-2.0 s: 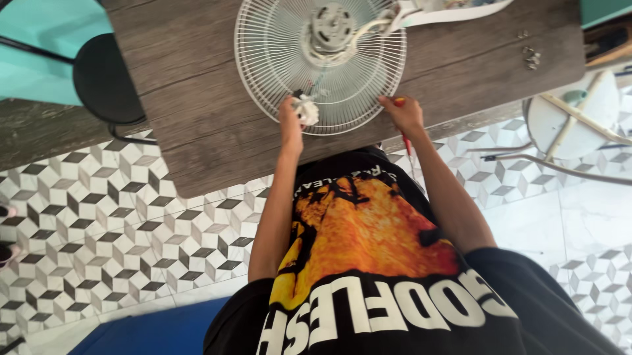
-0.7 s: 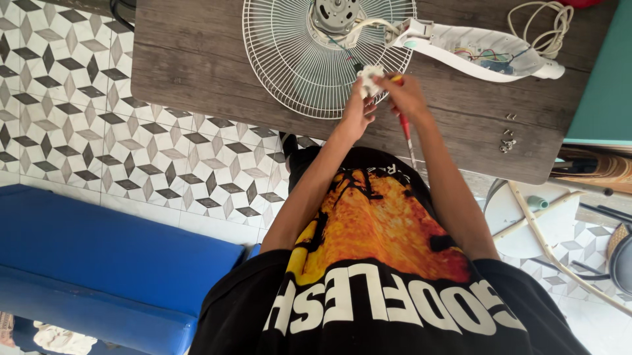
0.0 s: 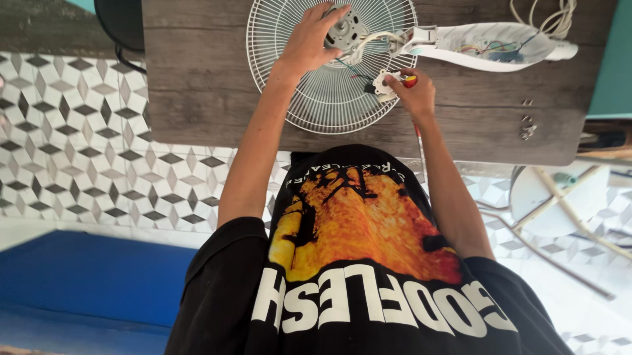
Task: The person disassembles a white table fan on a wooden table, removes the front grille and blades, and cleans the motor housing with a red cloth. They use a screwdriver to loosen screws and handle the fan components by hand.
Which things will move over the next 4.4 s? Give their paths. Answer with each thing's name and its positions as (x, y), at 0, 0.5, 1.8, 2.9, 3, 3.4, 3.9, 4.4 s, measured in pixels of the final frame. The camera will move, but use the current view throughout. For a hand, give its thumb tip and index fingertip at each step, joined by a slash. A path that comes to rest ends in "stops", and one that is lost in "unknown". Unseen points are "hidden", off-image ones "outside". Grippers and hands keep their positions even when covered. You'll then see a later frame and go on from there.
white wire fan grille: (333, 49) (333, 49) (333, 49) (333, 49) (333, 49) (343, 40) stops
grey metal fan motor: (345, 30) (327, 19) (379, 12) (354, 13) (353, 19) (347, 15) (330, 24) (335, 19)
small white plastic gearbox: (386, 85) (399, 82) (372, 69) stops
red-handled screwdriver: (417, 128) (407, 134) (431, 92) (430, 78) (398, 43) (403, 79) (395, 75) (401, 75)
white fan neck housing with wires: (489, 46) (489, 46) (489, 46) (489, 46) (489, 46) (497, 13) (483, 12) (479, 4)
left hand: (340, 56)/(346, 2) (341, 57)/(344, 2) (356, 67)/(372, 15) (356, 58)/(332, 4) (356, 61)/(332, 0) (361, 56)/(339, 6) (361, 60)/(334, 9) (348, 53)/(336, 14)
right hand: (386, 77)/(400, 72) (409, 75)/(405, 87) (381, 52)/(386, 27) (387, 39)/(388, 12) (377, 32)/(385, 21) (361, 15)/(374, 32) (362, 24)/(370, 27) (361, 27)/(373, 21)

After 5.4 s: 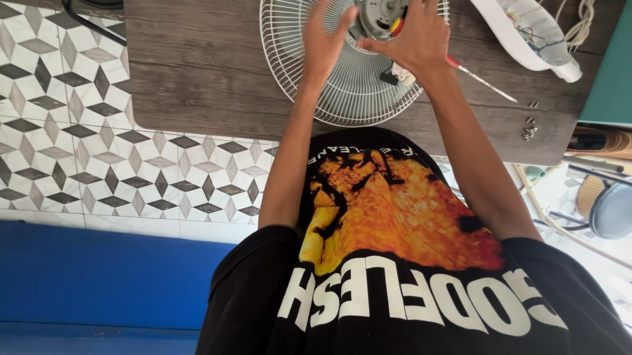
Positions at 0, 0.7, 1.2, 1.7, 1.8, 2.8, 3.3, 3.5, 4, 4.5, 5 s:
white wire fan grille: (354, 41) (344, 31) (347, 8) outside outside outside outside outside outside outside outside
grey metal fan motor: (383, 14) (404, 0) outside (427, 1) (427, 7) hidden hidden hidden hidden hidden hidden
small white plastic gearbox: (401, 74) (401, 74) (401, 74) (401, 74) (401, 74) hidden hidden hidden (394, 60) (441, 38) (422, 55)
red-handled screwdriver: (454, 63) (425, 38) (433, 75) (448, 81) (448, 84) (413, 87) (457, 88) (445, 107) (441, 111) (508, 78) (454, 91)
translucent green fan blades: hidden (348, 36) (335, 8) hidden hidden outside outside outside outside outside outside
left hand: (354, 17)/outside (303, 45)/(260, 28) outside outside outside (419, 48)/(433, 22) (380, 33)/(389, 15) (381, 35)/(392, 13) (387, 31)/(398, 13) (385, 37)/(388, 28) (407, 30)/(398, 14)
right hand: (366, 49)/outside (394, 28)/outside (415, 15)/outside (437, 5)/(437, 6) (434, 16)/(435, 16) (394, 37)/(396, 32) (429, 39)/(427, 35) (359, 68)/(386, 57) (369, 79)/(397, 63) (417, 67)/(424, 57) (363, 116)/(372, 107)

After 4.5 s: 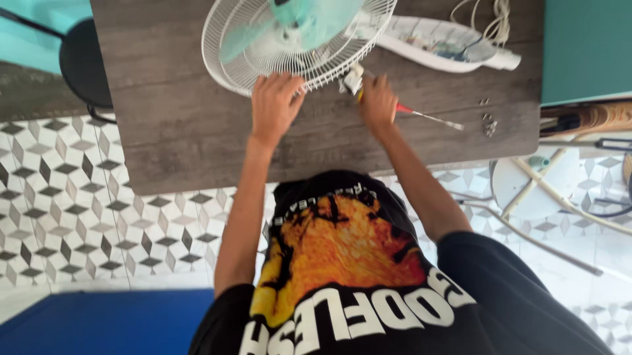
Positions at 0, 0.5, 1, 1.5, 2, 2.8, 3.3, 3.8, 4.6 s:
white wire fan grille: (296, 35) (289, 32) (307, 45) (314, 80) (320, 70) (309, 79) stops
small white plastic gearbox: (353, 80) (335, 101) (335, 101) (335, 101) (335, 101) hidden hidden hidden hidden
red-handled screwdriver: (405, 109) (374, 127) (324, 144) stops
translucent green fan blades: (294, 14) (281, 18) (296, 33) (313, 80) (326, 67) (306, 81) (308, 78) (309, 75) (314, 76)
black round blade cap: hidden (275, 5) (290, 20) (317, 74) (329, 59) (307, 79) (307, 75) (312, 72) (314, 76)
left hand: (302, 93)/(299, 87) (315, 85)/(304, 73) (256, 83)/(253, 69) (234, 97)/(210, 78) (231, 86)/(228, 69) (296, 69)/(289, 74) (303, 62)/(297, 71) (304, 61)/(300, 68) (305, 66)/(297, 75)
right hand: (365, 96)/(367, 86) (328, 150)/(335, 140) (330, 96)/(346, 90) (351, 153)/(360, 139) (389, 122)/(409, 118) (304, 93)/(314, 69) (306, 87)/(316, 65) (304, 83)/(321, 72) (304, 84)/(326, 67)

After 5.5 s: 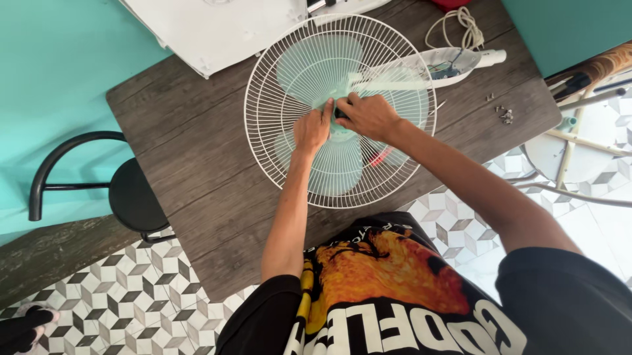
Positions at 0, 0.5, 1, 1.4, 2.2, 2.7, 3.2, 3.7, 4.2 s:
left hand: (330, 103)/(327, 134) (333, 102)/(327, 122) (330, 102)/(326, 122) (331, 107)/(326, 124) (332, 105)/(327, 123) (327, 104)/(326, 123) stops
right hand: (337, 124)/(344, 106) (339, 120)/(351, 102) (335, 111)/(353, 104) (336, 121)/(350, 103) (343, 128)/(352, 110) (333, 113)/(354, 100) (341, 125)/(344, 98) (335, 119)/(349, 97) (343, 123)/(361, 133)

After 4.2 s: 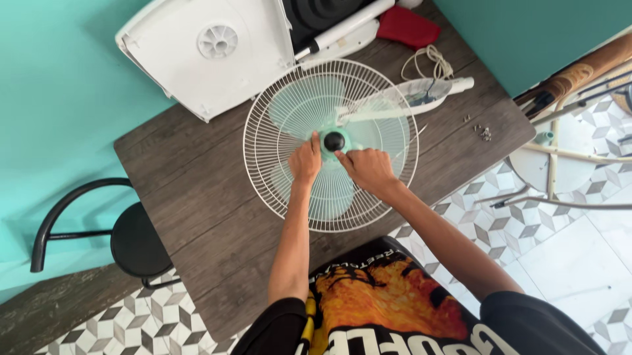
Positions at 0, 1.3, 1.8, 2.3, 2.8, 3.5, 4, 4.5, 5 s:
white wire fan grille: (331, 145) (331, 145) (331, 145) (331, 145) (330, 165) (328, 162) (326, 161) (325, 152) (314, 153)
translucent green fan blades: (334, 144) (332, 139) (330, 155) (324, 156) (329, 159) (323, 146) (351, 87) outside outside
black round blade cap: (334, 141) (465, 178) (436, 181) (463, 149) stops
left hand: (316, 134)/(316, 150) (334, 136)/(323, 132) (333, 150)/(322, 148) (322, 157)/(316, 156) (330, 156)/(324, 153) (323, 147)/(320, 144) (341, 85)/(339, 76) outside outside
right hand: (336, 153)/(354, 160) (461, 171)/(474, 172) (425, 176)/(448, 174) (404, 163)/(385, 170) (400, 170)/(407, 153) (419, 156)/(410, 152) (410, 159)/(399, 157) (401, 160)/(396, 154) (401, 176)/(399, 170)

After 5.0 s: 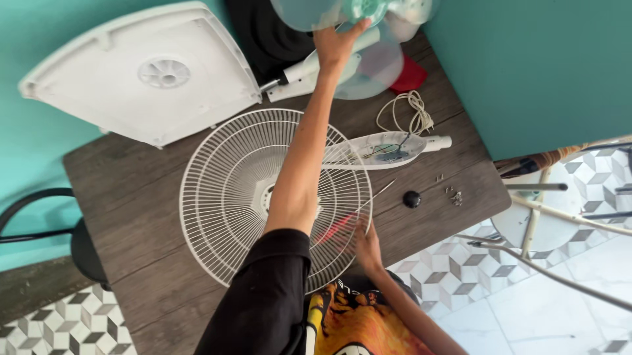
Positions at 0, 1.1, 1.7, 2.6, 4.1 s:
white wire fan grille: (275, 201) (310, 181) (321, 179) (324, 182) (327, 152)
left hand: (369, 24)/(351, 11) (292, 114)/(275, 102) (271, 223)/(260, 210) (272, 213)/(261, 200) (312, 187)/(311, 175)
right hand: (360, 226)/(359, 219) (379, 210)/(374, 206) (381, 204)/(380, 193) (386, 201)/(385, 192) (386, 195)/(386, 182)

